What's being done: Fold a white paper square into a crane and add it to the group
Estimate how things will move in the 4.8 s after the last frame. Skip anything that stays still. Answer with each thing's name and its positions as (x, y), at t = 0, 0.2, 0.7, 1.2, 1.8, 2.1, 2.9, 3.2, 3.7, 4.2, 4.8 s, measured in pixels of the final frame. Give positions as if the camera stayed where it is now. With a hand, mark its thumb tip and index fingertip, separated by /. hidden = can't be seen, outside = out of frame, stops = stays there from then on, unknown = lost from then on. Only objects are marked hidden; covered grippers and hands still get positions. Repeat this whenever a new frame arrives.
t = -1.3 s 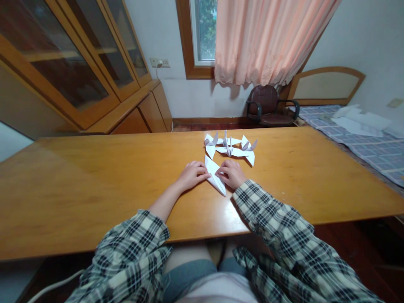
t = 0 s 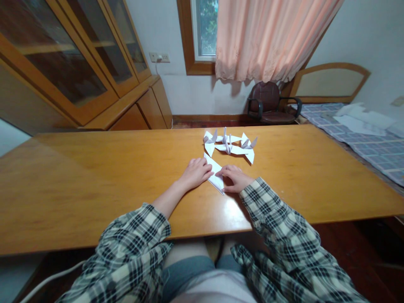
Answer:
right hand: (223, 191)/(216, 176) (223, 192)/(216, 176) (218, 176)/(219, 176) (211, 180)/(217, 175) (213, 188)/(218, 177) (217, 196)/(219, 179) (210, 188)/(215, 174) (210, 188)/(214, 174) (210, 188)/(214, 175) (209, 185)/(215, 173) (209, 184)/(217, 174)

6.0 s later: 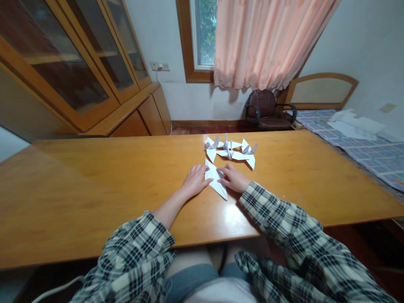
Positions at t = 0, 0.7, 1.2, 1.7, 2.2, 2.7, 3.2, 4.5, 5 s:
left hand: (212, 179)/(210, 171) (211, 180)/(212, 169) (210, 179)/(211, 176) (211, 180)/(214, 181) (211, 188)/(213, 186) (210, 192)/(215, 182) (210, 191)/(214, 182) (212, 182)/(213, 179) (211, 177)/(215, 176)
right hand: (219, 180)/(217, 170) (219, 180)/(218, 171) (221, 178)/(220, 175) (226, 178)/(219, 180) (222, 182)/(221, 184) (221, 184)/(215, 180) (227, 182)/(221, 182) (224, 176)/(224, 178) (223, 174)/(223, 174)

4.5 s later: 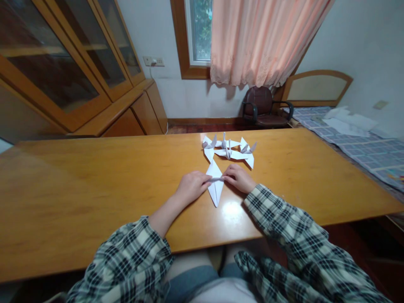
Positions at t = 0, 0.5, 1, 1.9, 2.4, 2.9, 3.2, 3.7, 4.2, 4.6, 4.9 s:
left hand: (210, 183)/(211, 180) (209, 178)/(213, 177) (213, 182)/(217, 183) (211, 200)/(207, 192) (211, 200)/(210, 190) (211, 198)/(209, 191) (212, 197)/(208, 191) (212, 192)/(208, 190) (209, 182)/(210, 183) (207, 178)/(209, 178) (207, 176)/(207, 177)
right hand: (222, 177)/(222, 179) (221, 175)/(221, 174) (223, 175)/(225, 183) (225, 194)/(223, 188) (225, 192)/(225, 187) (225, 196)/(224, 187) (225, 196)/(223, 187) (223, 193)/(222, 188) (224, 194)/(221, 184) (223, 185)/(223, 181) (223, 180)/(225, 179)

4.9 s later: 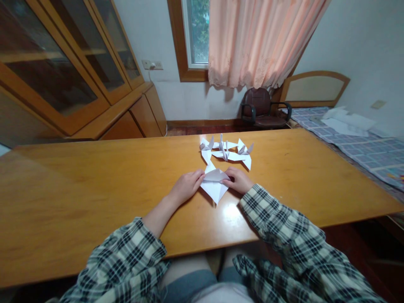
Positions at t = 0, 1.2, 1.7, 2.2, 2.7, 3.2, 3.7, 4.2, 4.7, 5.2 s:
left hand: (204, 177)/(204, 179) (206, 177)/(206, 179) (209, 171)/(206, 176) (208, 168)/(210, 168) (208, 170)/(211, 168) (207, 169)/(210, 165) (210, 170)/(212, 167) (203, 180)/(208, 175) (207, 180)/(209, 179) (209, 180)/(207, 178)
right hand: (221, 181)/(222, 180) (223, 175)/(227, 179) (221, 172)/(222, 173) (219, 172)/(222, 178) (216, 164)/(212, 159) (216, 164)/(212, 157) (213, 161)/(212, 160) stops

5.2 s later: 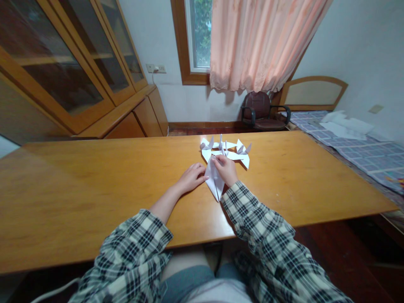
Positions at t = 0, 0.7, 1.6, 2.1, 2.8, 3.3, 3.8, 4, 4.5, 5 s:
left hand: (208, 178)/(207, 176) (208, 178)/(207, 176) (208, 177)/(206, 176) (207, 173)/(209, 175) (208, 173)/(208, 176) (208, 173)/(208, 176) (208, 173)/(208, 176) (208, 173)/(208, 176) (208, 178)/(208, 176) (216, 195)/(209, 172)
right hand: (214, 159)/(212, 161) (213, 159)/(211, 160) (208, 169)/(211, 159) (208, 169)/(210, 161) (209, 165)/(208, 164) (210, 159)/(209, 160) (220, 150)/(214, 152) (210, 161)/(211, 159) (210, 162)/(212, 166) (211, 161)/(213, 165)

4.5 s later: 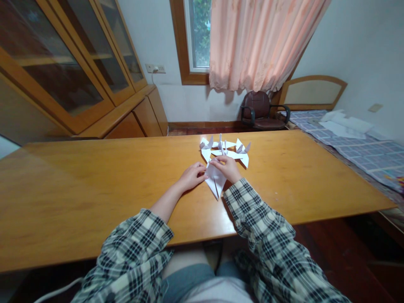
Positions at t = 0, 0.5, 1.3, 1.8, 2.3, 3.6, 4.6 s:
left hand: (208, 177)/(208, 175) (216, 194)/(209, 171) (211, 168)/(211, 167) (212, 171)/(211, 170) (213, 172)/(214, 170) (211, 172)/(212, 170) (215, 179)/(208, 160)
right hand: (210, 161)/(212, 165) (211, 161)/(213, 164) (221, 152)/(214, 154) (222, 172)/(220, 176) (217, 167)/(213, 165) (221, 176)/(215, 175) (224, 180)/(216, 179)

